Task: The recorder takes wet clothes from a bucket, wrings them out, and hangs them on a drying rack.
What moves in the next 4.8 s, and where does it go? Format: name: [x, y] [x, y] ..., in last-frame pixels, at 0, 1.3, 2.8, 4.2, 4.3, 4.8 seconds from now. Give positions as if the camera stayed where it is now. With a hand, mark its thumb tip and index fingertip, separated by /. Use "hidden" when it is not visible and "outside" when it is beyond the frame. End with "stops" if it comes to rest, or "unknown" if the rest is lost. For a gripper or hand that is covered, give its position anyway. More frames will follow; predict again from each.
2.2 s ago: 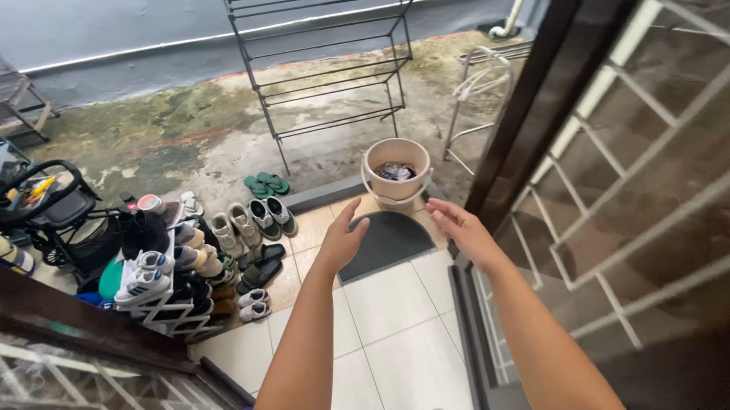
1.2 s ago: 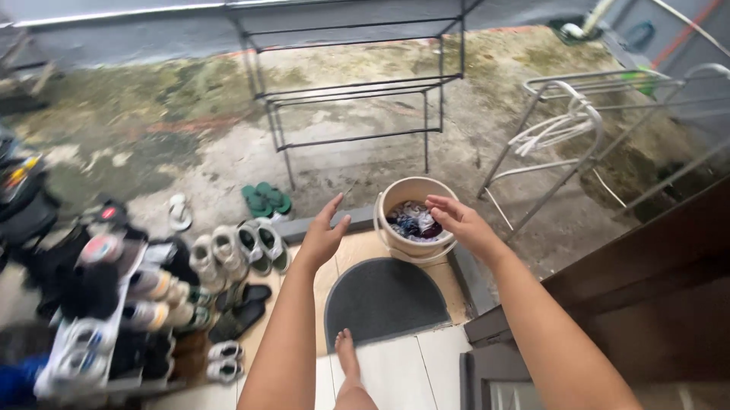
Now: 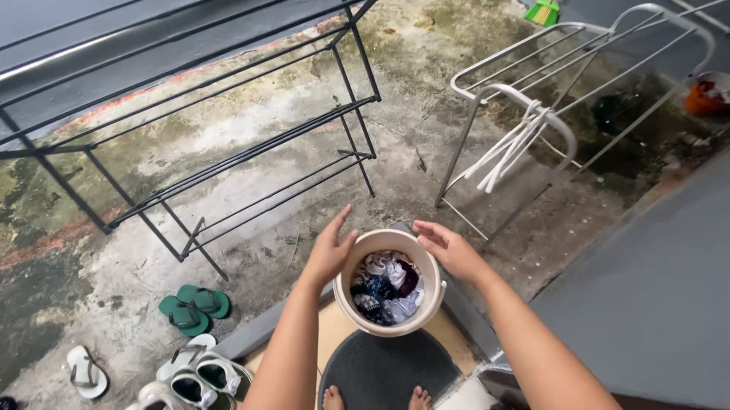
white patterned shorts: [395, 273] [395, 273] [390, 280] [384, 280] [383, 278] [380, 263]
left hand: [358, 233]/[350, 204] [374, 284]/[376, 275] [382, 266]/[380, 266] [390, 279]/[394, 279] [395, 273]/[398, 277] [393, 258]/[398, 261]
right hand: [420, 240]/[414, 225] [381, 283]/[377, 270] [407, 285]/[400, 284] [381, 269]/[385, 271] [378, 272]/[382, 271] [375, 271]/[382, 269]

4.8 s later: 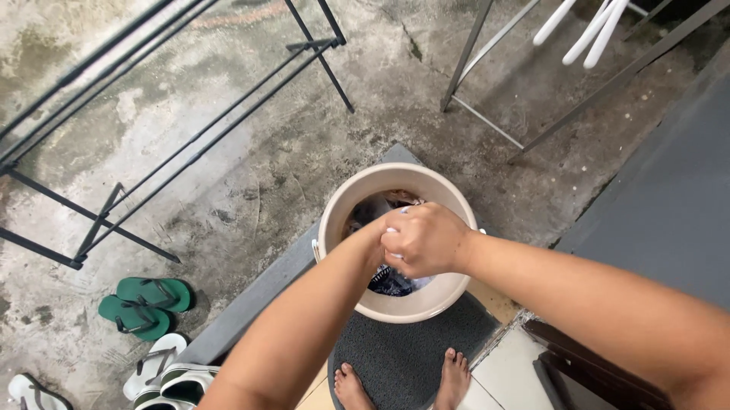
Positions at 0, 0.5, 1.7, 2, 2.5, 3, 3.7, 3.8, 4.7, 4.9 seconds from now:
white patterned shorts: [395, 232] [415, 252] [362, 167] outside outside [92, 111] hidden hidden hidden hidden
left hand: [410, 207]/[420, 212] [429, 213]/[418, 223] [273, 129]/[265, 88] outside outside outside outside unknown
right hand: [390, 254]/[403, 248] [430, 249]/[421, 218] [483, 134]/[474, 98] unknown

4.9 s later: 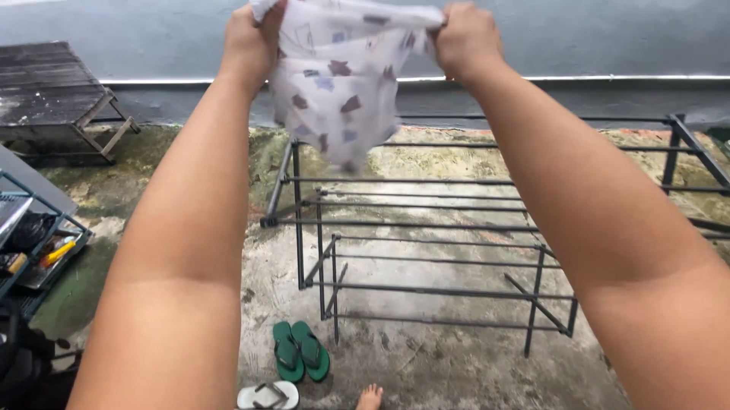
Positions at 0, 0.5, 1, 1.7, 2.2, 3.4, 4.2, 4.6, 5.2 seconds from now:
white patterned shorts: [340, 82] [352, 101] [345, 75] [355, 106] [362, 142] [328, 135] hidden hidden hidden
left hand: [283, 2]/[283, 23] [295, 71]/[301, 62] [300, 54]/[304, 58] [320, 105]/[316, 102] [337, 129]/[340, 118] [393, 135]/[396, 109] [690, 335]/[728, 288] outside outside
right hand: [433, 23]/[435, 33] [415, 51]/[406, 43] [426, 19]/[420, 4] [388, 85]/[404, 72] [380, 132]/[378, 120] [402, 140]/[409, 115] [674, 356]/outside outside outside

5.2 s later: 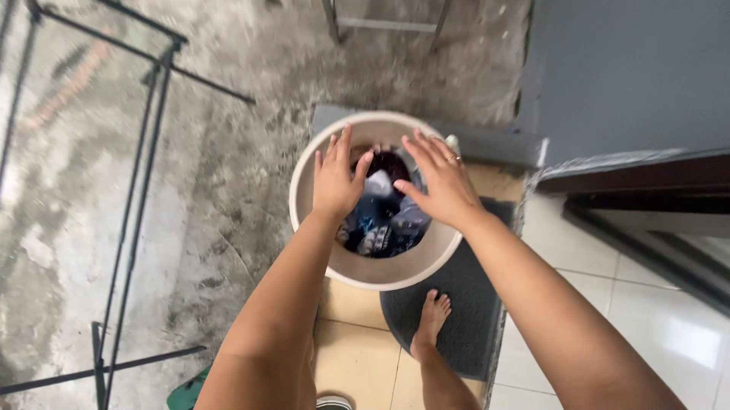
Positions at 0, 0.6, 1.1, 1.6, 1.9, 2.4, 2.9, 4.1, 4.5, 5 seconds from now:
black and cream elephant-print shirt: [379, 240] [383, 240] [381, 230] [365, 227] [378, 195] [373, 192] [376, 178] [366, 221] [378, 201] [382, 191]
left hand: [370, 157]/[344, 124] [375, 241]/[375, 236] [374, 233]/[373, 228] [367, 202]/[375, 203] [360, 192]/[366, 186] [384, 184]/[371, 178] [392, 166]/[385, 169] [390, 200]/[402, 193] [388, 180]/[394, 182] [312, 175]/[328, 197]
right hand: [400, 186]/[407, 137] [374, 222]/[382, 227] [392, 229]/[389, 225] [354, 224]/[351, 218] [401, 176]/[389, 179] [392, 178]/[375, 180] [396, 164]/[390, 167] [367, 230]/[374, 217] [364, 204]/[370, 196] [464, 141]/[457, 149]

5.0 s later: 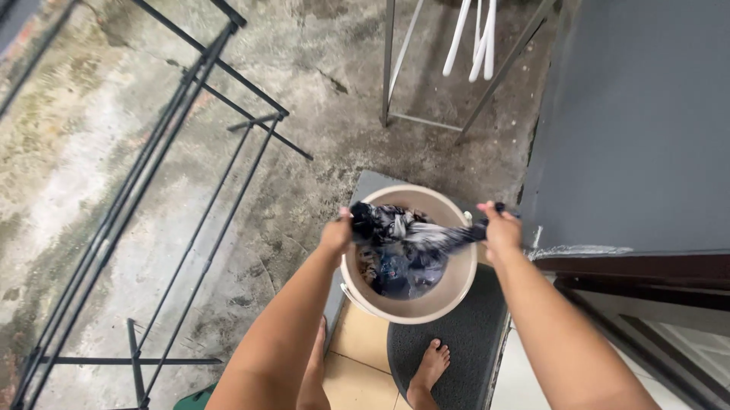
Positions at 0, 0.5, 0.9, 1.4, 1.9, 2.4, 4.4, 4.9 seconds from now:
black and cream elephant-print shirt: [408, 231] [390, 238] [392, 225] [371, 199] [254, 189] [161, 155] hidden outside
left hand: [345, 207]/[354, 230] [384, 198]/[388, 195] [333, 205]/[341, 190] [275, 168]/[259, 131] [187, 173]/[192, 160] [74, 231]/[94, 221] unknown
right hand: [487, 202]/[479, 208] [425, 247]/[424, 201] [476, 198]/[464, 182] [448, 148]/[469, 136] [370, 156]/[383, 139] [384, 106]/[387, 96] unknown

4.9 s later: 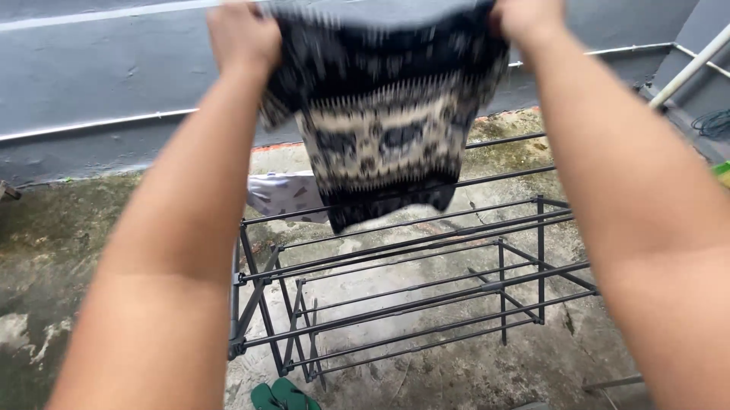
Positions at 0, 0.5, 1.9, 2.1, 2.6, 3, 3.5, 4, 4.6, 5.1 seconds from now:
black and cream elephant-print shirt: [382, 120] [386, 145] [398, 155] [387, 169] [377, 155] [377, 155] hidden hidden hidden hidden
left hand: [269, 33]/[265, 30] [301, 101]/[294, 96] [333, 157]/[334, 153] [335, 153]/[338, 150] [424, 142]/[427, 106] [577, 192]/[596, 151] [606, 386]/[631, 356] outside outside outside
right hand: [492, 19]/[497, 23] [469, 100]/[473, 81] [471, 118]/[479, 115] [449, 131]/[463, 101] [471, 158]/[477, 130] [615, 214]/[643, 177] outside outside outside outside

